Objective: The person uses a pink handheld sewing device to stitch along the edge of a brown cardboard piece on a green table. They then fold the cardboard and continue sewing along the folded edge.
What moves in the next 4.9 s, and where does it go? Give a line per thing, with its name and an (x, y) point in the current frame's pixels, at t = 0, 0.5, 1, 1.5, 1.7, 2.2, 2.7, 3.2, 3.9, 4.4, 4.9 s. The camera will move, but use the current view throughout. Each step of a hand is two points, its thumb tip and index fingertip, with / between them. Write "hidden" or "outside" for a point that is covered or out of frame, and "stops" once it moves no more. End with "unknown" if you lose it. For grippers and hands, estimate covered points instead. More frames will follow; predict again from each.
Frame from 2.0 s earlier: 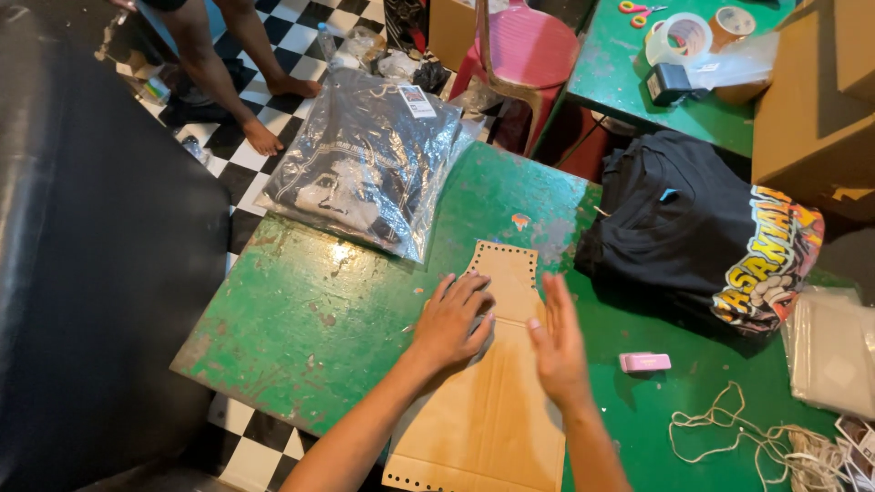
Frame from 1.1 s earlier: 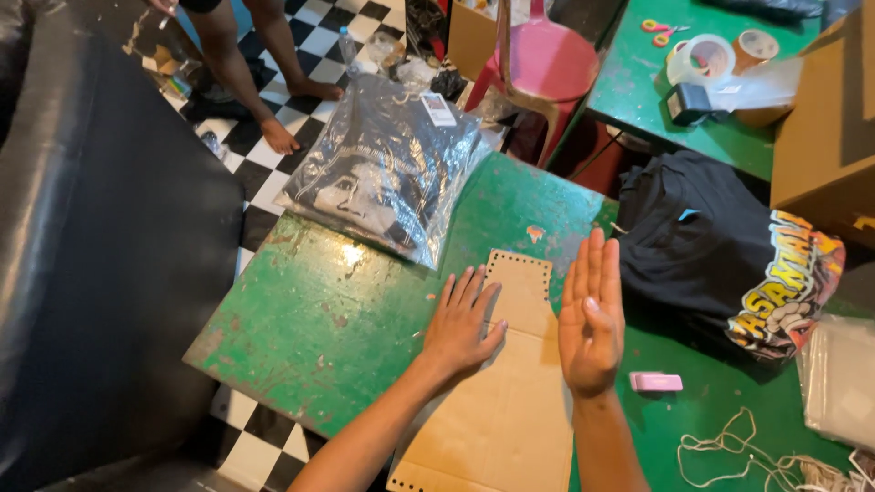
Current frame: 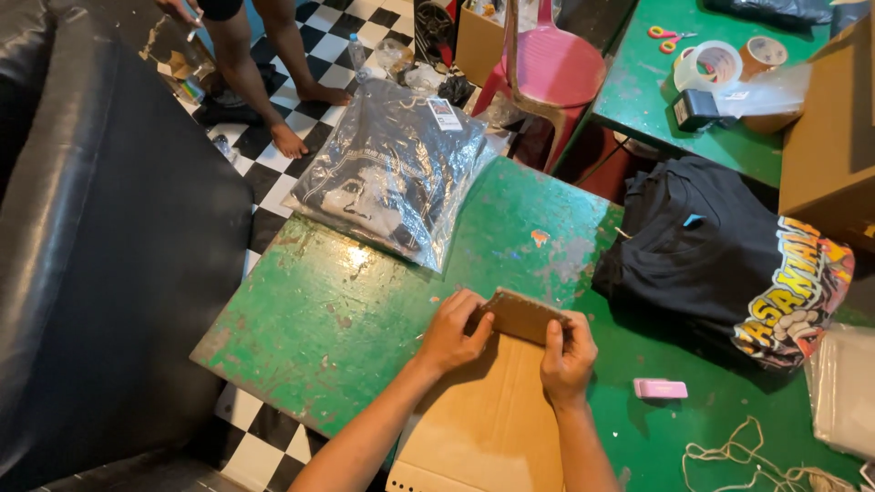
brown cardboard template with dotted edges: (500, 399) (493, 406) (489, 412) (484, 418) (484, 416) (485, 414) (484, 414) (484, 415) (484, 413) (486, 420) (488, 428)
left hand: (490, 316)/(487, 314) (494, 332)/(497, 313) (504, 368)/(491, 342) (491, 388)/(482, 357) (491, 400)/(492, 356) (480, 390)/(496, 362) (494, 390)/(490, 368) (477, 367)/(498, 364) (489, 372)/(496, 371) (498, 408)/(488, 380) (495, 419)/(485, 386)
right hand: (558, 324)/(553, 323) (554, 345)/(541, 344) (546, 383)/(534, 363) (529, 391)/(527, 373) (527, 400)/(519, 370) (528, 402)/(518, 373) (516, 386)/(516, 380) (521, 392)/(520, 373) (516, 381)/(517, 376) (506, 398)/(514, 390) (504, 412)/(511, 397)

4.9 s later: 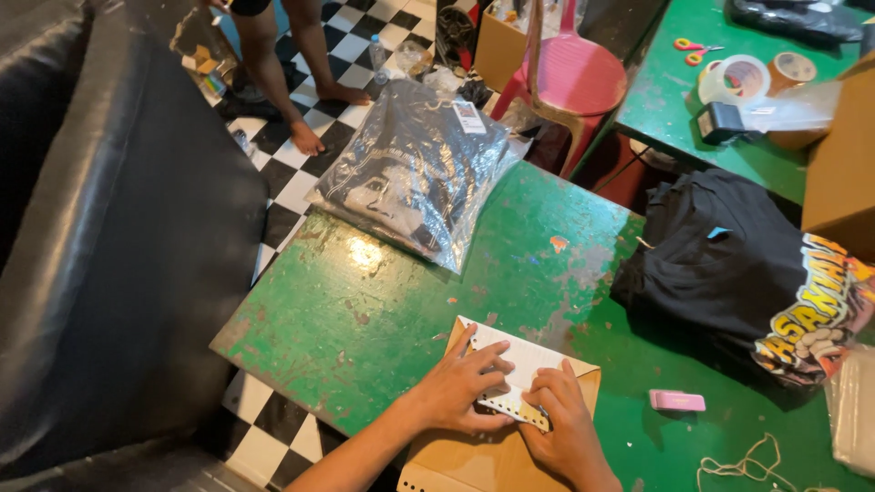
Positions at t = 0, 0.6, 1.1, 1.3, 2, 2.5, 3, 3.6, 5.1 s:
brown cardboard template with dotted edges: (500, 432) (500, 428) (503, 426) (504, 426) (500, 425) (504, 420) (505, 427) (505, 427) (505, 384)
left hand: (508, 423)/(499, 389) (508, 413)/(500, 392) (510, 412)/(500, 393) (497, 413)/(506, 394) (494, 403)/(505, 394) (498, 400)/(508, 392) (504, 407)/(510, 393) (508, 404)/(510, 391) (522, 309)/(531, 278)
right hand: (517, 417)/(525, 402) (519, 412)/(524, 405) (520, 415)/(525, 405) (517, 421)/(521, 396) (526, 413)/(517, 403) (514, 414)/(516, 394) (514, 413)/(515, 397) (517, 410)/(517, 395) (526, 315)/(535, 280)

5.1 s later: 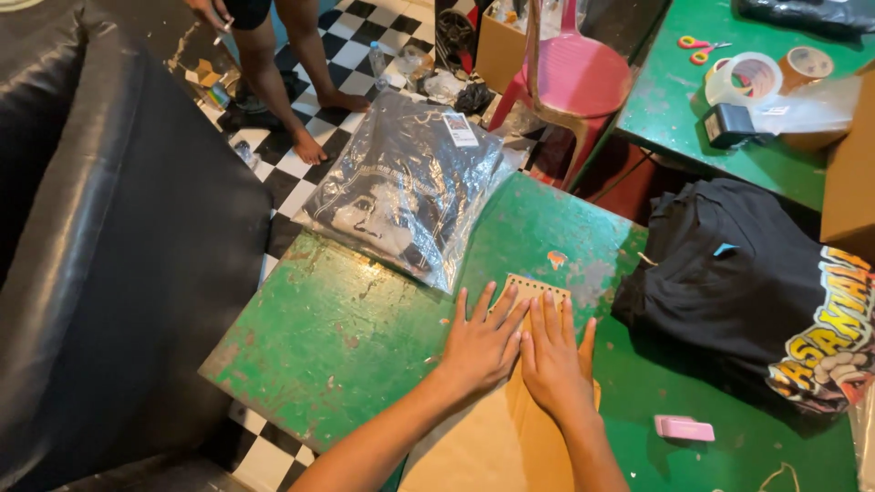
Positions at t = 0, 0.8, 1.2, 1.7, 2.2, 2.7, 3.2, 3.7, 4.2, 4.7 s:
brown cardboard template with dotted edges: (502, 414) (506, 408) (510, 404) (514, 400) (519, 395) (510, 399) stops
left hand: (519, 335)/(528, 301) (524, 310)/(519, 296) (522, 295)/(522, 288) (524, 289)/(525, 271) (523, 290)/(526, 257) (537, 290)/(521, 264) (527, 294)/(522, 269) stops
right hand: (524, 338)/(533, 301) (530, 331)/(533, 302) (541, 315)/(537, 300) (543, 303)/(542, 287) (544, 278)/(542, 268) (538, 295)/(547, 271) (535, 296)/(542, 283) (535, 298)/(543, 284) (536, 298)/(547, 277) (536, 298)/(549, 277)

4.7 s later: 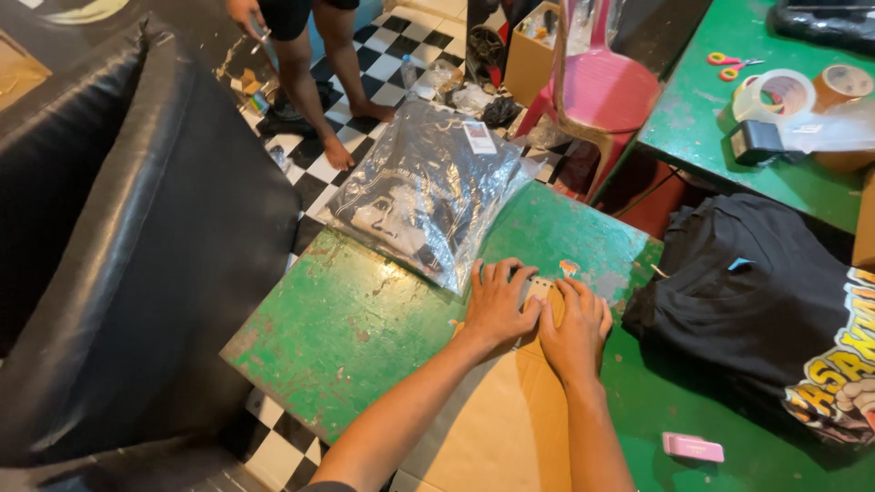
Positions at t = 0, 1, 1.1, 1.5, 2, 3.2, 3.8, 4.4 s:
right hand: (543, 303)/(558, 284) (541, 304)/(553, 281) (540, 303)/(554, 282) (539, 301)/(552, 282) (542, 303)/(554, 284) (656, 384)/(609, 325) (542, 324)/(563, 298) (561, 324)/(566, 299)

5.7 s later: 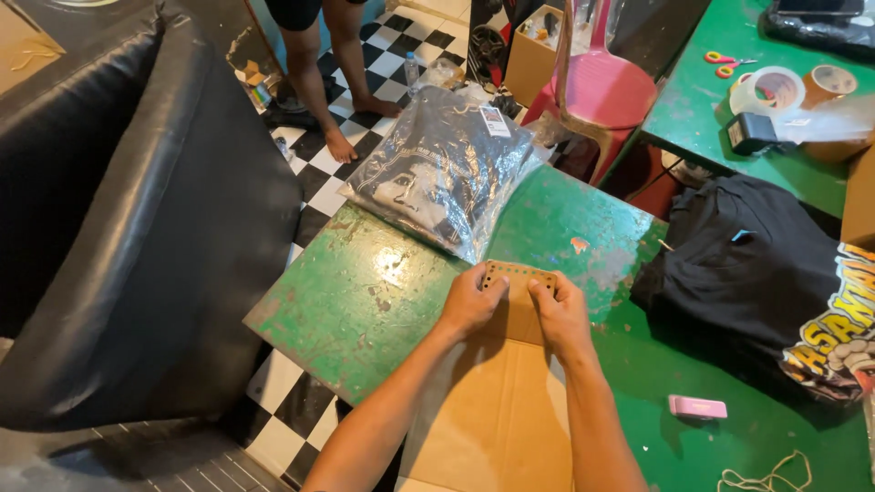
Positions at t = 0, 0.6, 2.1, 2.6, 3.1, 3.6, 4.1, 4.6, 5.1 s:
brown cardboard template with dotted edges: (500, 390) (497, 395) (497, 390) (499, 385) (496, 384) (535, 382) (528, 384) (525, 378) (525, 378)
left hand: (510, 278)/(497, 288) (515, 293)/(507, 294) (520, 284)/(512, 287) (518, 268)/(512, 268) (528, 275)/(520, 271) (552, 265)/(537, 220) (536, 332)/(545, 305) (533, 331)/(539, 289) (539, 335)/(546, 310)
right hand: (532, 282)/(531, 288) (520, 295)/(525, 300) (521, 277)/(523, 281) (526, 269)/(529, 269) (533, 268)/(535, 267) (611, 288)/(626, 271) (557, 337)/(566, 314) (552, 334)/(569, 301) (560, 335)/(573, 324)

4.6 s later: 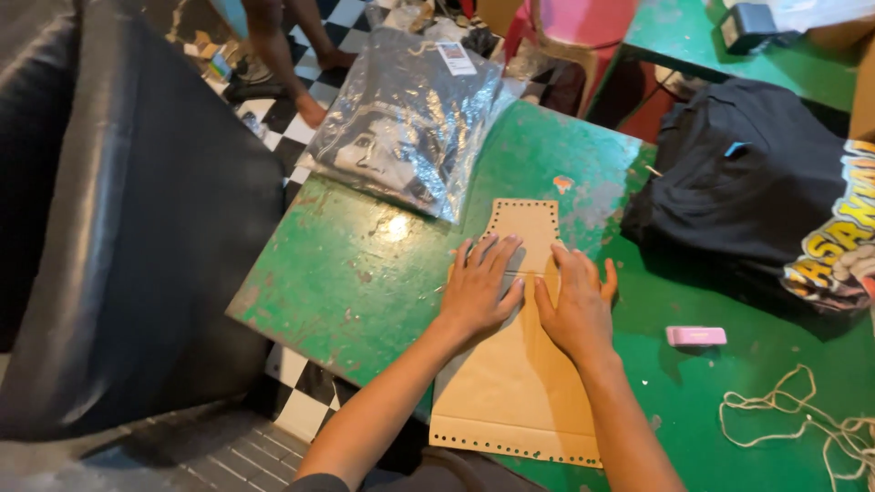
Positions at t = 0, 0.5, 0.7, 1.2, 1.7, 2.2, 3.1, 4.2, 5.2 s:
small pink stapler-like device: (696, 336) (696, 336) (696, 336) (696, 336) (682, 337) (527, 257) (516, 245) (506, 245) (516, 258)
left hand: (519, 284)/(520, 240) (525, 287)/(530, 260) (525, 285)/(529, 258) (541, 265)/(536, 250) (538, 264)/(534, 248) (514, 264)/(518, 242) (502, 251)/(507, 241) (490, 244)/(495, 232) (509, 256)/(509, 228)
right hand: (540, 283)/(554, 248) (548, 284)/(560, 270) (552, 301)/(562, 290) (581, 344)/(584, 322) (660, 334)/(712, 318) (520, 257)/(529, 237) (531, 246)/(530, 239) (515, 257)/(521, 229) (525, 247)/(521, 237)

